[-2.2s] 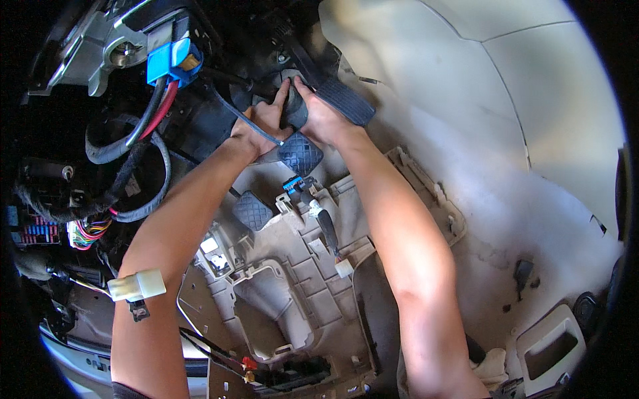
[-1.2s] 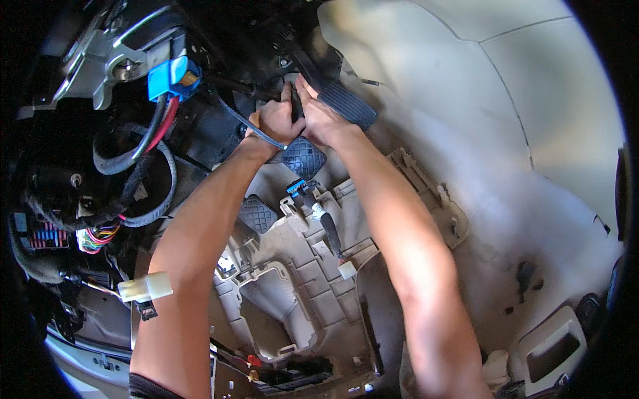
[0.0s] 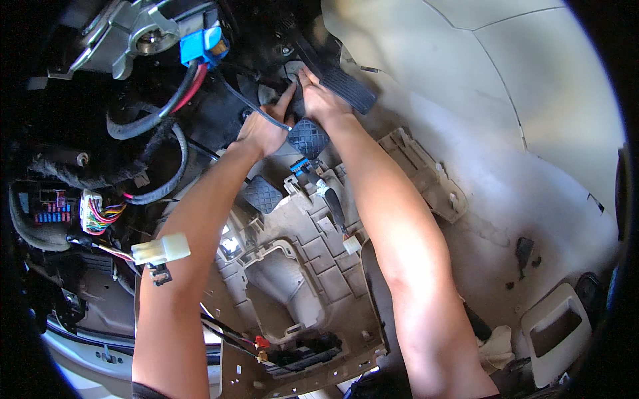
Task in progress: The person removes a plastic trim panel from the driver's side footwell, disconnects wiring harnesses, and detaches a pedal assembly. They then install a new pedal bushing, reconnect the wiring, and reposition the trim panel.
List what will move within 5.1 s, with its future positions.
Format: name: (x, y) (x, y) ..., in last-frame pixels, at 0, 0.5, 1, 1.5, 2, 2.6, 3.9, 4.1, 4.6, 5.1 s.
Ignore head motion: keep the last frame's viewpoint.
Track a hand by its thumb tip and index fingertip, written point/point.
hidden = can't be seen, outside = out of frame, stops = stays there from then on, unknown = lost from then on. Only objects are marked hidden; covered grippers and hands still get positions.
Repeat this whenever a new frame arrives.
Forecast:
left hand: (291, 121)/(286, 87) (273, 124)/(268, 93) (276, 127)/(269, 96) (278, 127)/(275, 103) (283, 142)/(270, 125) (261, 121)/(249, 122) (284, 143)/(271, 98) (286, 141)/(271, 96) (285, 112)/(258, 90) (267, 96)/(254, 95)
right hand: (310, 96)/(306, 70) (320, 104)/(312, 74) (306, 89)/(311, 88) (319, 106)/(319, 104) (302, 116)/(297, 109) (298, 112)/(292, 97) (295, 93)/(316, 74) (299, 90)/(313, 74) (297, 90)/(298, 69) (298, 82)/(303, 70)

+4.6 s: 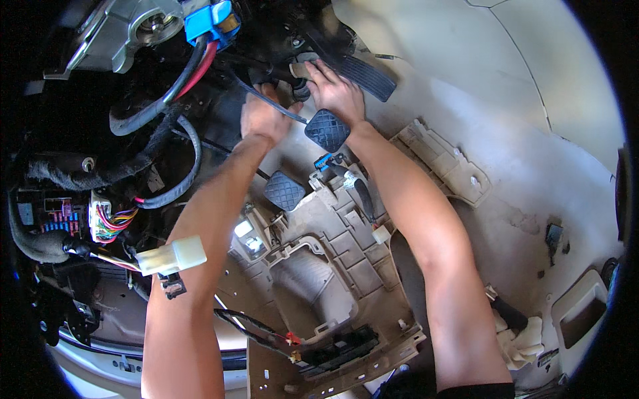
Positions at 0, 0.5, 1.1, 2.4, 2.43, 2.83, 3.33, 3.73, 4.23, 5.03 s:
beige plastic trim panel: (340, 246) (340, 246) (340, 246) (340, 246) (340, 246) (340, 246) (340, 246) (343, 256) (339, 260) (339, 260)
left hand: (299, 108)/(270, 89) (280, 94)/(265, 95) (292, 121)/(279, 90) (302, 142)/(288, 99) (301, 145)/(288, 101) (290, 150)/(281, 140) (279, 196)/(268, 181) (276, 197)/(271, 168) (300, 255)/(303, 222) outside
right hand: (310, 86)/(309, 65) (309, 78)/(314, 65) (302, 91)/(301, 68) (345, 134)/(342, 78) (345, 135)/(342, 80) (348, 133)/(341, 78) (400, 123)/(409, 109) (491, 183)/(504, 163) (400, 135)/(395, 125) (363, 193)/(381, 187)

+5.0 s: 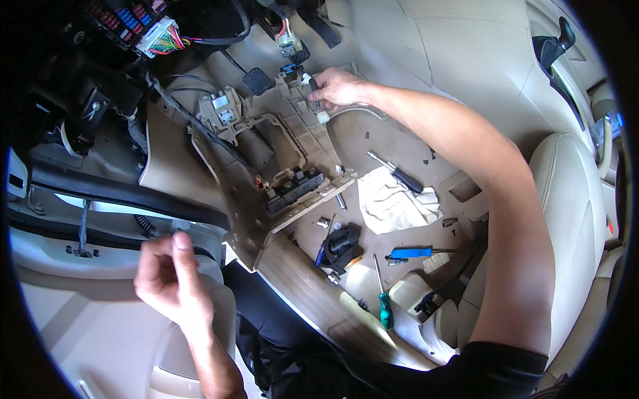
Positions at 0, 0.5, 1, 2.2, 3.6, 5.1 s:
beige plastic trim panel: (294, 130) (294, 130) (294, 130) (298, 142) (308, 120) (308, 120)
white wiring harness connector: (289, 45) (289, 43) (293, 44) (293, 58) (323, 14) (303, 11)
left hand: (182, 233)/(186, 253) (244, 273)/(233, 278) (353, 295)/(350, 279) (279, 228)/(306, 235) (280, 77)/(292, 15) (266, 3)/(258, 16)
right hand: (308, 97)/(319, 99) (297, 34)/(297, 37) (304, 55)/(296, 51) (296, 84)/(304, 70) (319, 35)/(306, 36) (323, 44)/(310, 35)

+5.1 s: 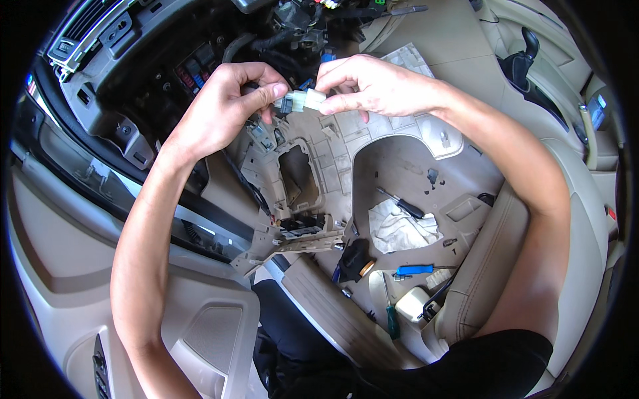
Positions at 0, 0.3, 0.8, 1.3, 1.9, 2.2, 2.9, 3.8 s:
beige plastic trim panel: (323, 165) (323, 165) (323, 165) (323, 165) (323, 165) (323, 165) (310, 181) (296, 188)
white wiring harness connector: (305, 101) (305, 99) (308, 105) (305, 87) (305, 79) (338, 79) (311, 98) (311, 98)
small red wire connector: (271, 213) (271, 213) (271, 213) (271, 213) (271, 213) (271, 213) (271, 213) (290, 197)
left hand: (288, 91)/(284, 95) (287, 84)/(287, 89) (300, 86)/(300, 91) (290, 70)/(266, 66) (243, 151)/(230, 140) (360, 311)/(369, 291) (314, 234)/(322, 230) (298, 229)/(312, 225)
right hand: (320, 114)/(316, 105) (321, 114)/(317, 106) (322, 118)/(306, 83) (319, 108)/(277, 69) (312, 102)/(291, 60) (347, 86)/(329, 65) (308, 175)/(309, 169) (291, 183)/(290, 171)

